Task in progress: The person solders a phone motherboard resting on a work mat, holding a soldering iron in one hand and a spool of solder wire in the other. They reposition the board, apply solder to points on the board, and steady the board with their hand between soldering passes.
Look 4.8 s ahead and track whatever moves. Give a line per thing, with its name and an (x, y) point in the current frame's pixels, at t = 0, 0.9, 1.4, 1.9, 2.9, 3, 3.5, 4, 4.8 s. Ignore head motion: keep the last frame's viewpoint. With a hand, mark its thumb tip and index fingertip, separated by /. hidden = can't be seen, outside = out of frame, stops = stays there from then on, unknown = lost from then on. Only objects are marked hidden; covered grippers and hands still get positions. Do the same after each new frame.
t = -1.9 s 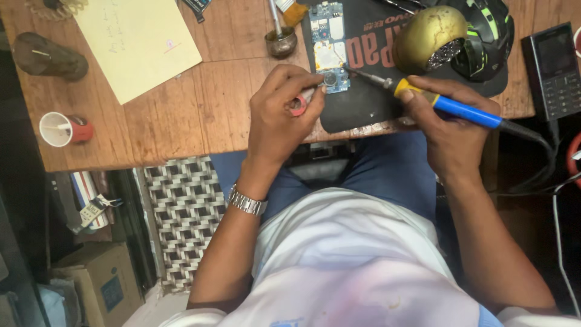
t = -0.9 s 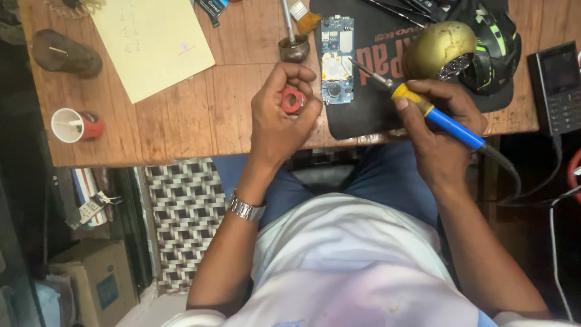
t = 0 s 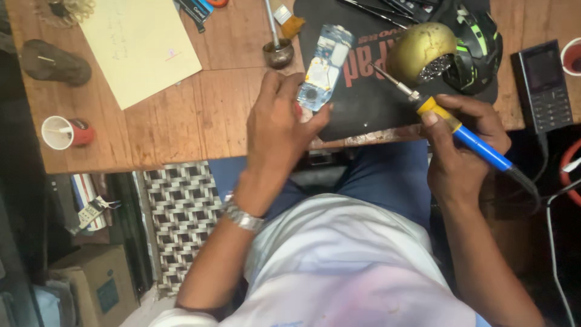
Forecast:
blue phone motherboard: (326, 67) (316, 101) stops
blue and yellow soldering iron: (456, 130) (445, 133) (421, 137) (417, 138) (410, 136) (409, 135) (408, 135) (405, 134) (414, 132)
red solder wire spool: (299, 111) (255, 105) (289, 122) (297, 121) (300, 117) (300, 116) (301, 115) (300, 121) (300, 121)
left hand: (331, 109)/(306, 76) (279, 90)/(280, 88) (306, 123)/(299, 115) (312, 119)/(298, 102) (314, 114)/(296, 98) (313, 112)/(297, 97) (314, 111)/(298, 96) (310, 122)/(295, 101) (310, 124)/(293, 98)
right hand: (429, 114)/(443, 104) (410, 132)/(426, 111) (392, 133)/(403, 120) (388, 134)/(398, 121) (381, 133)/(390, 118) (381, 132)/(391, 118) (379, 132)/(389, 117) (377, 131)/(386, 117) (386, 129)/(394, 116)

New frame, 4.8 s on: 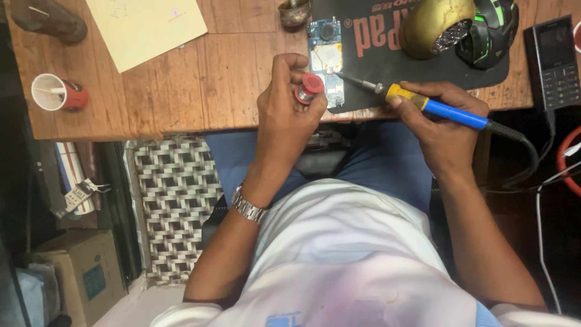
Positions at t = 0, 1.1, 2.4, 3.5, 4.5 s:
blue phone motherboard: (326, 64) (326, 64) (326, 64) (326, 64) (332, 53)
blue and yellow soldering iron: (426, 104) (429, 100) (441, 103) (439, 90) (425, 98)
red solder wire spool: (310, 88) (306, 84) hidden hidden (312, 103)
left hand: (319, 93)/(304, 63) (314, 89)/(306, 77) outside (496, 322)/(491, 314) (326, 87)/(321, 87)
right hand: (396, 100)/(405, 87) (397, 96)/(406, 83) (412, 98)/(424, 86) (404, 94)/(418, 69) (397, 95)/(408, 81)

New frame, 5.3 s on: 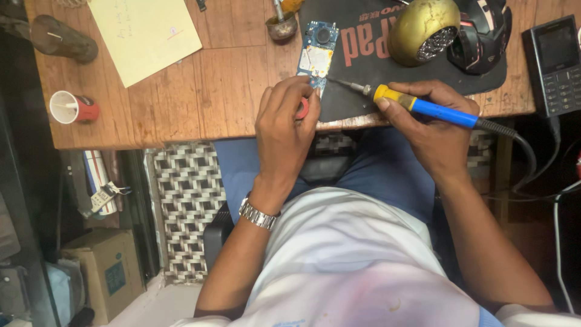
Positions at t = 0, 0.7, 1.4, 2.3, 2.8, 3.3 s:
red solder wire spool: (301, 108) (304, 101) (293, 105) (282, 107) stops
left hand: (315, 95)/(308, 91) (320, 89)/(312, 90) (313, 94)/(303, 92) (321, 106)/(287, 82) (313, 103)/(290, 79) (312, 103)/(289, 76)

